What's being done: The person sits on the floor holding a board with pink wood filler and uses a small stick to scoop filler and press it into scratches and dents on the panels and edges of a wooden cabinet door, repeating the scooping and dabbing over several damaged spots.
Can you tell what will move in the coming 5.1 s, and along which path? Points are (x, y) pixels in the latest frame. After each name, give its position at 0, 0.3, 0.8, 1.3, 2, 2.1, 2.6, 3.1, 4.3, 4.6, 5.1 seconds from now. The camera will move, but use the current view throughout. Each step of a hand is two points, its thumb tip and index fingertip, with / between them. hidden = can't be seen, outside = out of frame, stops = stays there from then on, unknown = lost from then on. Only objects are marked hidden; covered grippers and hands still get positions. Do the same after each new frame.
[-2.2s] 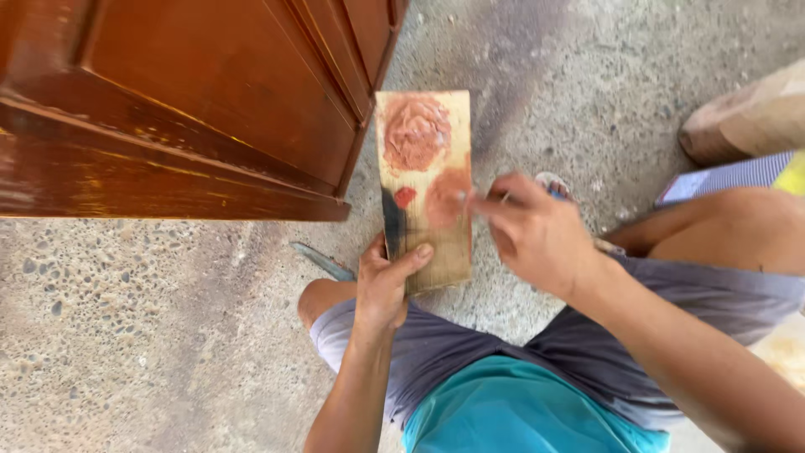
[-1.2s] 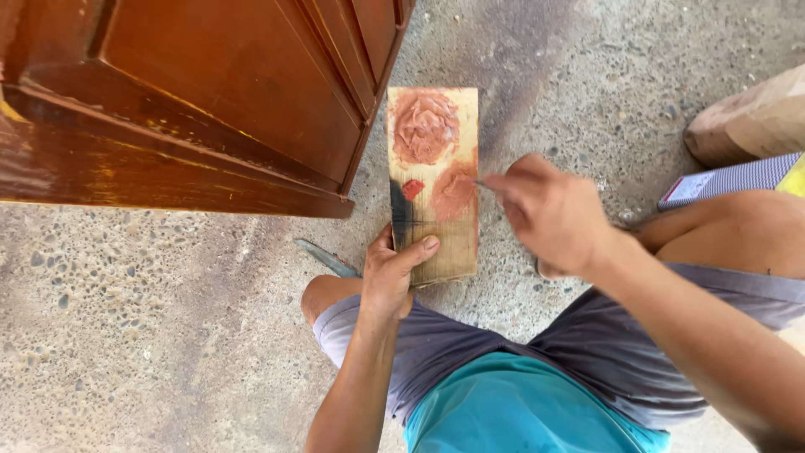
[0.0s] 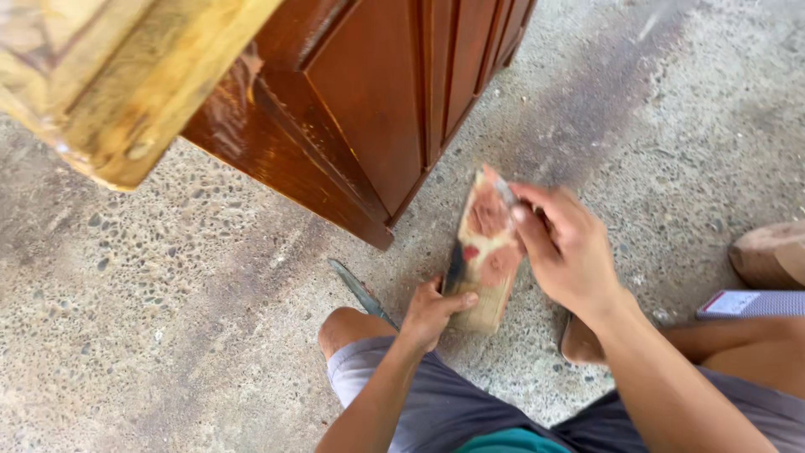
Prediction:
wooden board with pink filler: (485, 252) (483, 284) (482, 286) (474, 284) (474, 283) (473, 283) (471, 283) (471, 285) (449, 282) (433, 286) (415, 289)
small filler applicator stick: (506, 193) (448, 33) (430, 25) outside outside outside outside outside (483, 27) outside outside
left hand: (476, 300)/(465, 284) (468, 316)/(460, 304) (466, 319)/(460, 303) (461, 316)/(455, 300) (460, 312)/(455, 298) (459, 312)/(456, 301) (457, 314)/(454, 300) (456, 312)/(452, 298) (440, 314)/(436, 298) (428, 318)/(424, 297) (414, 320)/(405, 300)
right hand: (517, 214)/(512, 194) (457, 74)/(452, 39) (442, 63)/(429, 31) (423, 54)/(411, 23) (423, 27)/outside (422, 25)/outside (424, 14)/outside (415, 6)/outside (493, 58)/(477, 27) outside outside

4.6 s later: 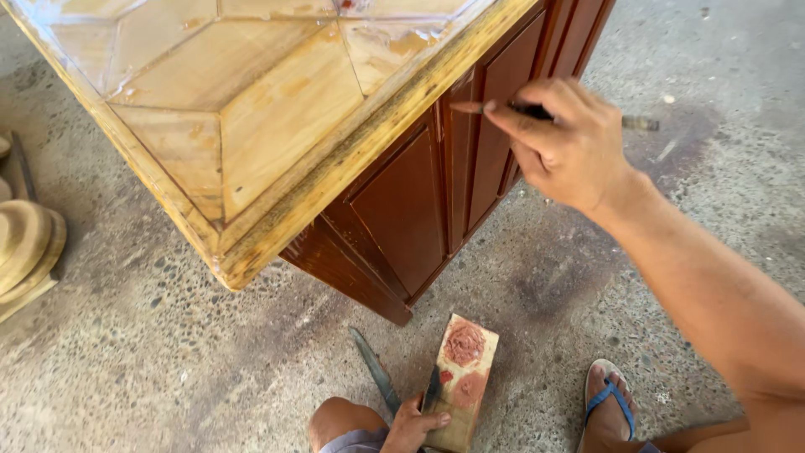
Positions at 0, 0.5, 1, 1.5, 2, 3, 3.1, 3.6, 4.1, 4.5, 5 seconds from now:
wooden board with pink filler: (459, 379) (441, 379) (437, 379) (433, 385) (436, 387) (427, 407) (426, 408) (426, 406) (430, 398) (478, 311) (498, 298)
small filler applicator stick: (522, 111) (508, 86) (497, 99) (472, 93) (462, 83) (433, 122) (432, 125) (428, 124) (430, 134) (530, 329) (534, 337)
left hand: (450, 412)/(449, 388) (437, 412)/(430, 389) (434, 414)/(424, 399) (432, 418)/(424, 399) (433, 420)/(423, 401) outside/(417, 435) outside/(417, 436) (422, 452)/(418, 430) (425, 445)/(422, 421) (471, 365)/(465, 347) (481, 359)/(480, 334)
right hand: (512, 117)/(489, 116) (491, 92)/(488, 95) (479, 107)/(479, 110) (485, 100)/(488, 97) (489, 90)/(497, 76) (433, 152)/(435, 135) (435, 149)/(437, 133) (433, 149)/(435, 135) (439, 161)/(438, 145) (552, 351)/(540, 324) (561, 369)/(545, 345)

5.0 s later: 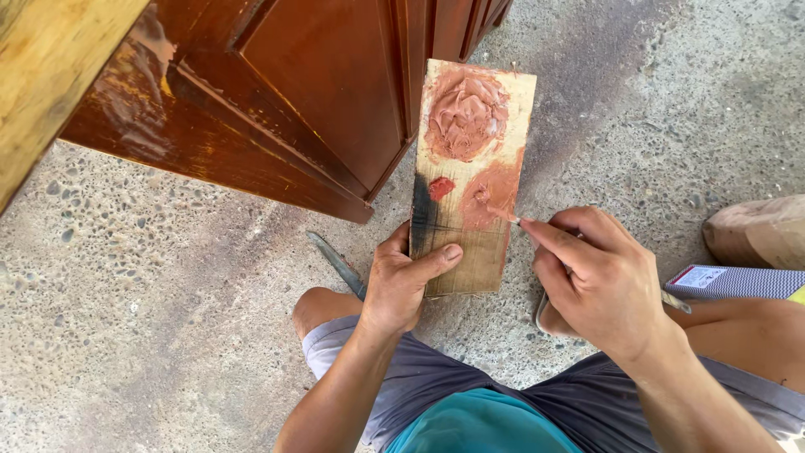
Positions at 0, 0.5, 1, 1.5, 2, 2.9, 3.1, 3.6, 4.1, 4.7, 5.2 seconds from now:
wooden board with pink filler: (470, 180) (464, 267) (458, 288) (459, 287) (458, 282) (465, 278) (460, 282) (461, 280) (468, 272) (449, 215) (465, 179)
small filler applicator stick: (513, 219) (441, 89) (405, 51) (405, 21) (403, 63) (408, 12) (400, 27) outside outside (482, 175) (493, 209)
left hand: (455, 249)/(450, 222) (456, 289)/(450, 272) (456, 304)/(453, 292) (458, 303)/(450, 293) (459, 298)/(452, 279) (459, 298)/(452, 278) (459, 300)/(445, 282) (456, 300)/(453, 282) (456, 298)/(455, 281) (442, 261)/(435, 245) (449, 234)/(447, 215)
right hand: (542, 249)/(526, 226) (448, 130)/(447, 97) (417, 98)/(407, 63) (407, 85)/(404, 56) (409, 86)/(396, 59) (418, 62)/(408, 32) (410, 74)/(397, 47) (405, 56)/(397, 15) (411, 2)/outside (498, 208)/(490, 181) (514, 239)/(503, 217)

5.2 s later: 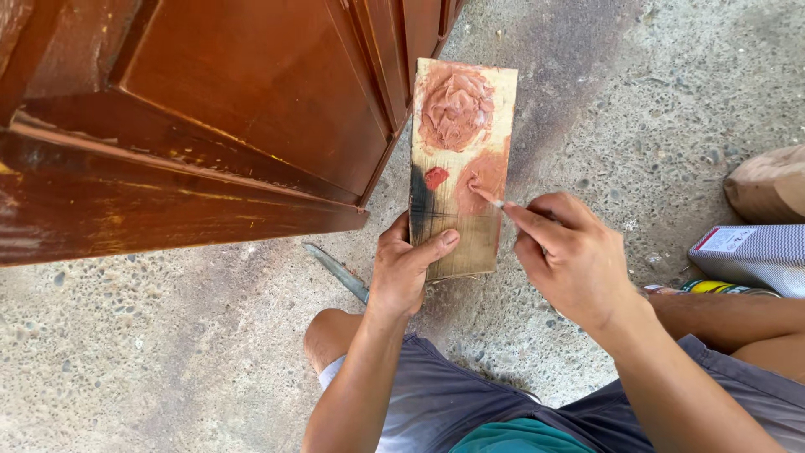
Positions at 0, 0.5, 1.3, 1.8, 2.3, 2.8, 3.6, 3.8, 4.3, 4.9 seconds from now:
wooden board with pink filler: (460, 171) (460, 181) (509, 265) (515, 267) (520, 269) (521, 263) (517, 258) (511, 261) (510, 263) (505, 258)
small filler applicator stick: (497, 203) (457, 201) (384, 93) (384, 108) (366, 69) (373, 72) (374, 86) (386, 104) (380, 108) (374, 89)
left hand: (451, 236)/(446, 213) (450, 242)/(440, 225) (482, 319)/(478, 302) (485, 322)/(476, 298) (485, 324)/(483, 303) (486, 320)/(486, 298) (481, 320)/(476, 296) (483, 316)/(475, 288) (478, 319)/(473, 304) (477, 313)/(473, 295)
right hand: (524, 234)/(508, 211) (476, 211)/(463, 191) (392, 131)/(384, 105) (389, 128)/(378, 102) (380, 120)/(372, 94) (383, 113)/(375, 88) (382, 120)/(374, 93) (392, 134)/(386, 112) (386, 138)/(377, 111) (381, 125)/(375, 97)

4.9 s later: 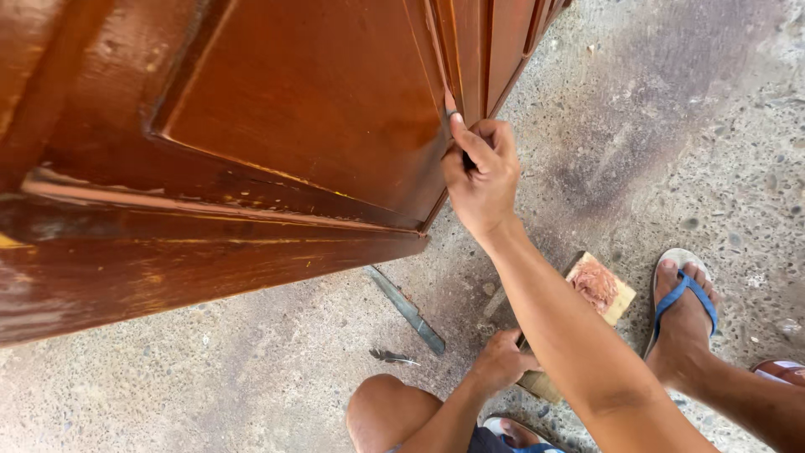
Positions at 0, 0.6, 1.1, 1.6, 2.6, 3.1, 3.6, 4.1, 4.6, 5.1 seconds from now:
wooden board with pink filler: (586, 302) (543, 215) (567, 196) (591, 301) (568, 420) (558, 413) (562, 401) (559, 400) (563, 393) (557, 400)
small filler applicator stick: (452, 111) (598, 232) (613, 235) (497, 183) (453, 139) (455, 147) (462, 151) (464, 158) (458, 121) (455, 130)
left hand: (547, 363)/(543, 339) (530, 275)/(522, 253) (546, 264)/(539, 239) (560, 348)/(526, 320) (556, 422)/(553, 390) (557, 414)/(555, 378) (556, 403)/(545, 373) (555, 400)/(550, 364) (553, 403)/(543, 384) (550, 403)/(540, 380)
right hand: (456, 149)/(453, 120) (619, 264)/(608, 235) (644, 271)/(628, 243) (509, 214)/(502, 190) (465, 179)/(458, 154) (466, 180)/(461, 154) (470, 180)/(464, 158) (470, 174)/(463, 154) (480, 147)/(465, 127) (468, 168)/(459, 138)

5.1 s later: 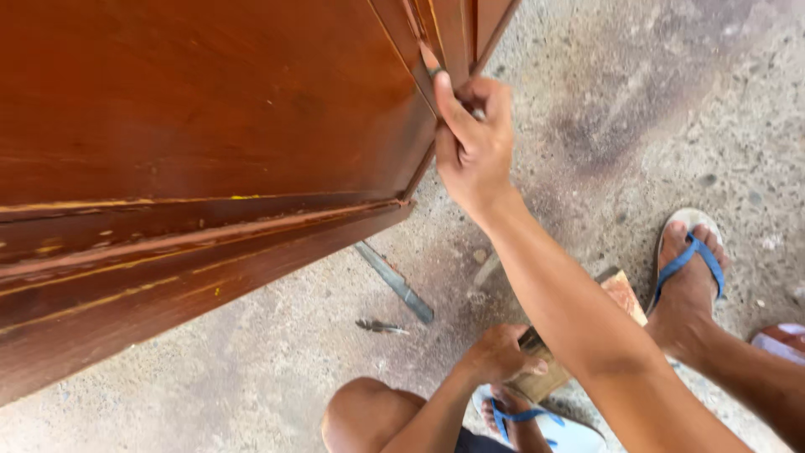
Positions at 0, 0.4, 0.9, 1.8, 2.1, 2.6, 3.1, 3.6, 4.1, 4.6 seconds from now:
wooden board with pink filler: (548, 365) (546, 370) (545, 379) (546, 368) (546, 245) (568, 199) (549, 307) (543, 390) (551, 397) (547, 397)
small filler applicator stick: (435, 70) (436, 85) (426, 66) (446, 107) (596, 194) (626, 243) (513, 177) (455, 124) (449, 119) (440, 105)
left hand: (541, 369)/(532, 344) (544, 373)/(539, 344) (543, 381)/(548, 343) (542, 366)/(537, 342) (524, 295)/(513, 272) (541, 274)/(535, 242) (531, 325)/(514, 300) (514, 413)/(507, 388) stops
right hand: (452, 120)/(439, 82) (447, 127)/(434, 89) (439, 117)/(429, 80) (448, 131)/(437, 98) (588, 214)/(587, 175) (666, 291)/(645, 258) (526, 210)/(521, 180) (461, 146)/(451, 114) (452, 140)/(441, 111) (448, 137)/(443, 112)

